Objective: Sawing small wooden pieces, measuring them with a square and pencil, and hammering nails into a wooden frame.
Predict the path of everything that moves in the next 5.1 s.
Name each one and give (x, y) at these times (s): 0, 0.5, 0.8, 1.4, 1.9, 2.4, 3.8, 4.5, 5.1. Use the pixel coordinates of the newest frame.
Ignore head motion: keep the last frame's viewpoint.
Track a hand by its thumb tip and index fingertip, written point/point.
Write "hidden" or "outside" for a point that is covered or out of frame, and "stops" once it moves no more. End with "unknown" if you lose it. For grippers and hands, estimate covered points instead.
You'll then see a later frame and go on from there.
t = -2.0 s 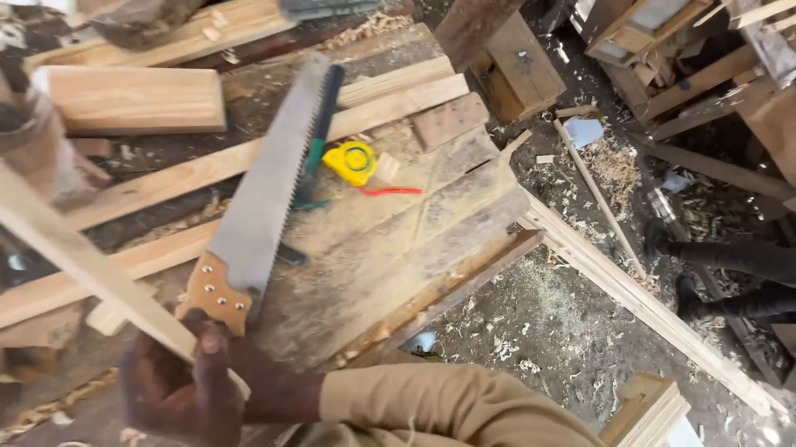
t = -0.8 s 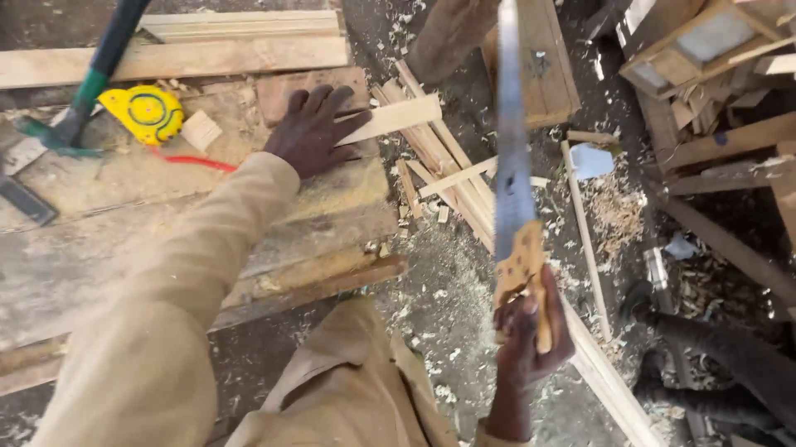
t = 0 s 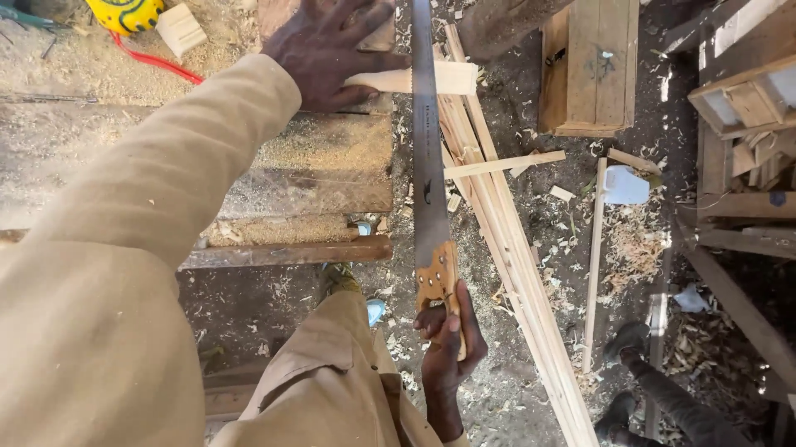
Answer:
hand saw with wooden handle: (430, 186) (437, 184) (426, 95) (431, 32) (428, 127) (419, 187) (426, 50) (421, 188) (406, 214)
grooved wooden moulding strip: (392, 81) (388, 82) (376, 81) (378, 71) (379, 67) (372, 68) (386, 81) (388, 77) (388, 86)
left hand: (375, 96)/(405, 58) (374, 99)/(407, 62) (361, 97)/(358, 3) (372, 95)/outside (371, 93)/outside (368, 93)/outside (379, 93)/(363, 5) (386, 85)/outside (382, 87)/(374, 7)
right hand: (452, 321)/(458, 291) (463, 304)/(468, 276) (446, 202)/(455, 165) (451, 153)/(459, 124) (437, 217)/(445, 171) (426, 301)/(435, 272) (439, 172)/(446, 134) (434, 311)/(442, 276) (422, 341)/(426, 318)

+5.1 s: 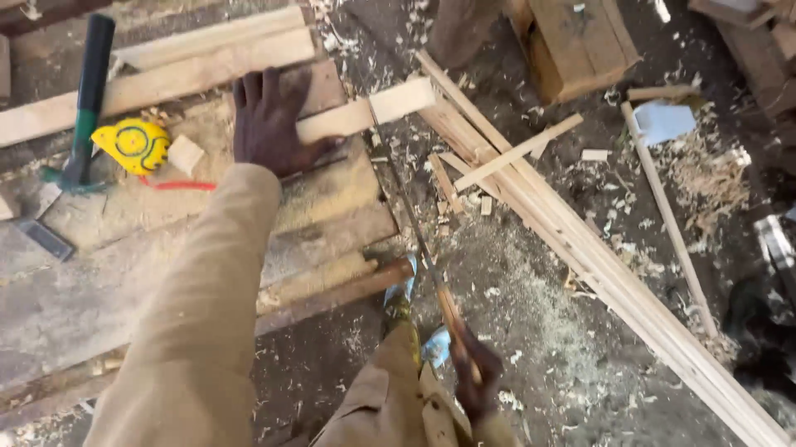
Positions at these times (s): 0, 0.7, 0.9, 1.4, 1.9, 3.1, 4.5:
hand saw with wooden handle: (413, 223) (385, 177) (375, 170) (375, 151) (359, 110) outside outside
green and black claw hammer: (86, 112) (86, 112) (86, 112) (86, 112) (86, 112) (86, 112) (60, 114)
left hand: (342, 122)/(308, 63) (307, 132)/(302, 128) (313, 147)/(297, 91) (324, 137)/(298, 68) (321, 141)/(293, 74) (321, 133)/(296, 107) outside
right hand: (460, 336)/(458, 313) (406, 282)/(413, 240) (385, 249)/(395, 206) (395, 249)/(396, 208) (362, 196)/(373, 157) (317, 32)/(349, 65) (93, 124)/(76, 124)

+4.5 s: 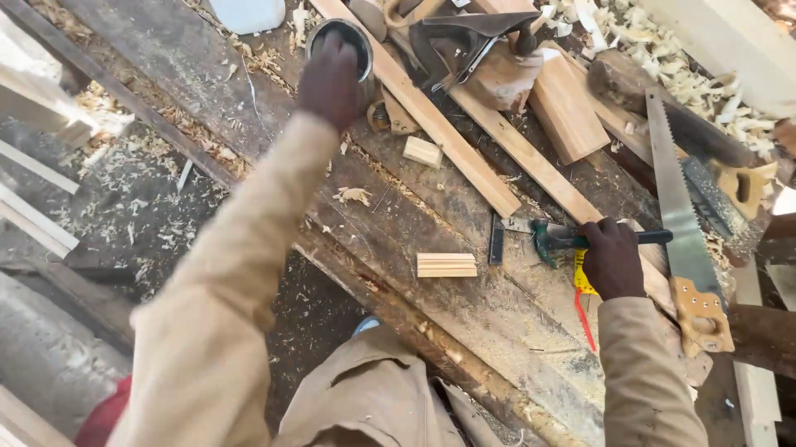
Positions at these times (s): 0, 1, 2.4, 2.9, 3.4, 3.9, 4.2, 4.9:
green and black claw hammer: (597, 240) (629, 298) (452, 341) (460, 344) (461, 330) (489, 336) (471, 318) (467, 303)
left hand: (357, 91)/(353, 71) (339, 41)/(341, 22) (416, 325)/(434, 313) (432, 337)/(439, 331) (430, 299)/(435, 299) (446, 253)/(449, 254) stops
right hand: (592, 252)/(580, 236) (614, 290)/(613, 291) (432, 331)/(426, 344) (443, 333)/(443, 334) (444, 322)/(443, 320) (476, 342)/(499, 312) (465, 337)/(486, 300) (460, 329)/(479, 291)

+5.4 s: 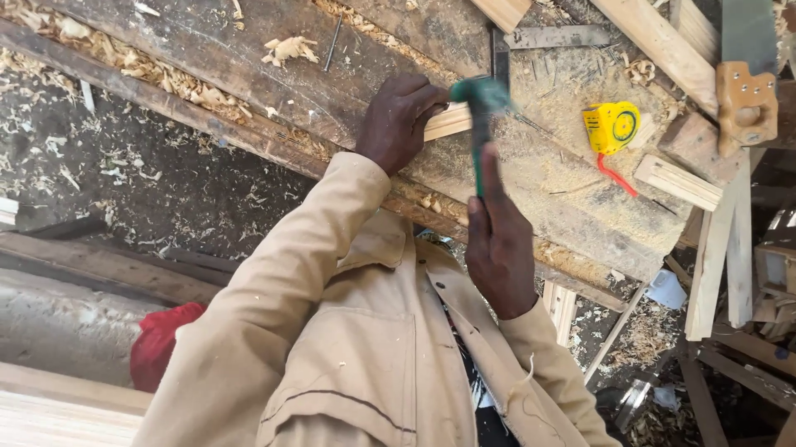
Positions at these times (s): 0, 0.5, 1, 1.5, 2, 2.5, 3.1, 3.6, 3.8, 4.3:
short grooved wooden block: (444, 122) (450, 123) (453, 125) (450, 127) (453, 125) (455, 125) (454, 122) (461, 137) stops
green and black claw hammer: (483, 168) (518, 157) (526, 189) (490, 212) (480, 214) (472, 209) (463, 199) (516, 206) (516, 208) (532, 209)
left hand: (440, 98)/(442, 104) (436, 103)/(438, 108) (392, 116)/(389, 113) (428, 132)/(434, 140) (428, 137)/(433, 140) (429, 133)/(434, 138) (425, 131)/(431, 139) (402, 138)/(415, 122) (438, 168)/(469, 162) (475, 231)/(489, 232)
right hand: (474, 198)/(492, 146) (499, 198)/(528, 149) (517, 220)/(536, 177) (484, 246)/(508, 198) (468, 249)/(500, 203) (462, 245)/(487, 209) (461, 235)/(485, 199) (486, 235)/(505, 222) (471, 230)/(492, 234) (497, 230)/(502, 232)

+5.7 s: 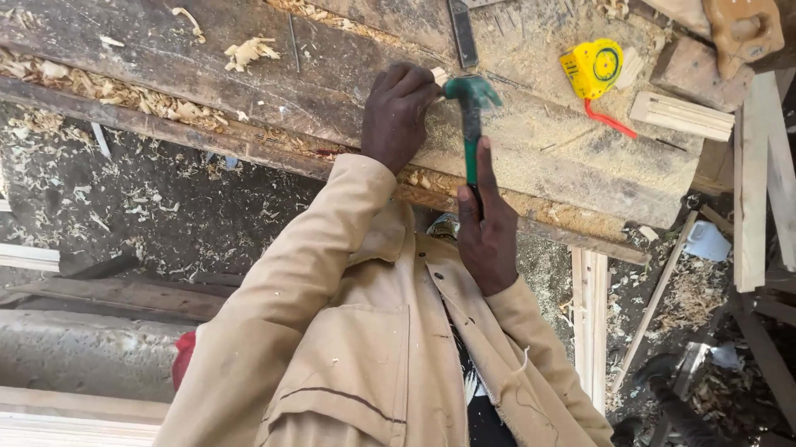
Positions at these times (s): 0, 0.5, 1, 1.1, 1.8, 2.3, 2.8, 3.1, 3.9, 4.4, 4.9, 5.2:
short grooved wooden block: (430, 79) (430, 80) (228, 139) (164, 171) outside outside outside outside outside outside outside outside
green and black claw hammer: (473, 155) (462, 154) (403, 83) (355, 98) (154, 51) outside stops
left hand: (428, 91)/(438, 89) (422, 104)/(434, 92) (239, 135)/(239, 132) (155, 153)/(167, 145) outside outside outside outside outside outside outside outside
right hand: (466, 190)/(488, 145) (462, 190)/(484, 144) (424, 100)/(412, 90) (389, 89)/(379, 77) outside outside outside outside outside outside outside outside

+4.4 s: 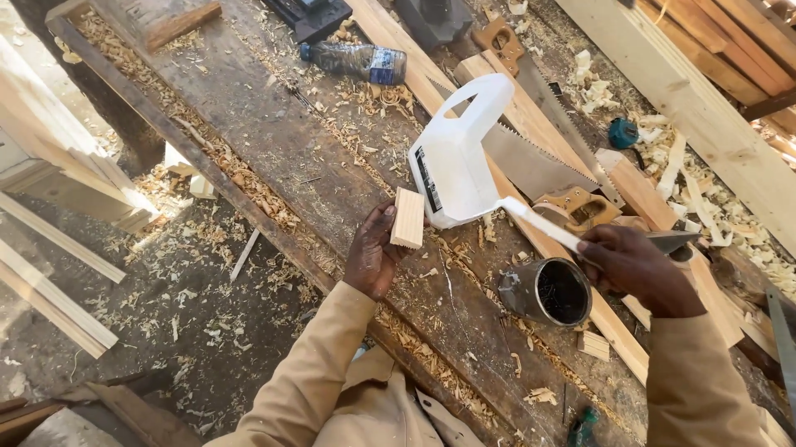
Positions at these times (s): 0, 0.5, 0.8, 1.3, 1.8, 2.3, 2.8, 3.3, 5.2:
short grooved wooden block: (408, 217) (439, 209) (443, 210) (438, 222) (440, 235) (447, 246) (435, 247) (418, 255) (126, 389)
green and black claw hammer: (582, 428) (582, 428) (582, 428) (582, 428) (582, 428) (582, 428) (582, 428) (582, 428) (128, 392)
thin wooden glue stick: (550, 228) (510, 237) (495, 226) (482, 256) (487, 248) (482, 246) (476, 245) (474, 258) hidden
left hand: (391, 212)/(401, 198) (423, 196)/(434, 189) (429, 195)/(438, 186) (425, 207)/(437, 193) (426, 232)/(428, 205) (441, 249)/(436, 219) (430, 255)/(426, 225) (409, 254)/(403, 224) (106, 385)/(121, 398)
right hand: (578, 245)/(573, 257) (527, 251)/(514, 241) (519, 262)/(505, 236) (516, 287)/(502, 263) (510, 289)/(503, 265) (508, 299)/(509, 270) (501, 296)/(498, 268) (496, 306)/(488, 279) (114, 408)/(128, 381)

